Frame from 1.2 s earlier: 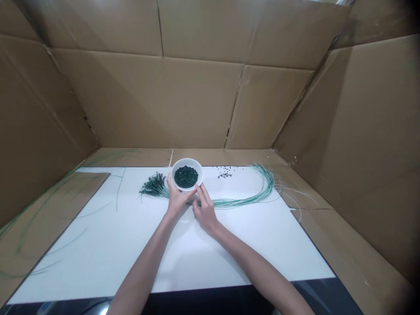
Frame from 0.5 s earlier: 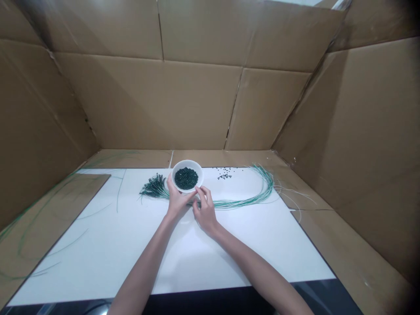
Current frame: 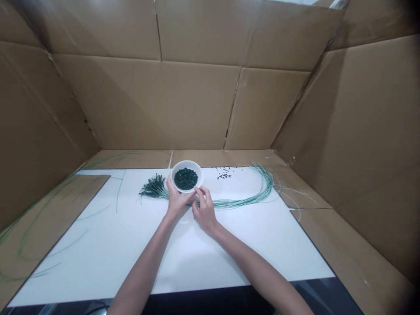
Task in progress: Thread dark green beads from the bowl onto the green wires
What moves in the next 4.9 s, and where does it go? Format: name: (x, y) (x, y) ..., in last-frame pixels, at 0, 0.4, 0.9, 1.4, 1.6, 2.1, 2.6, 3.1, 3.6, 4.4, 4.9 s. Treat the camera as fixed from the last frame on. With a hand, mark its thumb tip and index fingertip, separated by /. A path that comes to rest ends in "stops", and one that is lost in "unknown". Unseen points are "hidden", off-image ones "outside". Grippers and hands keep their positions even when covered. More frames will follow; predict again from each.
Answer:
white bowl of dark green beads: hidden hidden (187, 177) (189, 178) (196, 182) (206, 189) stops
right hand: (197, 200)/(194, 187) (197, 199)/(195, 187) (197, 200)/(194, 187) (206, 195)/(198, 185) (211, 184)/(205, 180) (214, 188)/(211, 189) (210, 183)/(208, 186) (209, 182)/(208, 187) stops

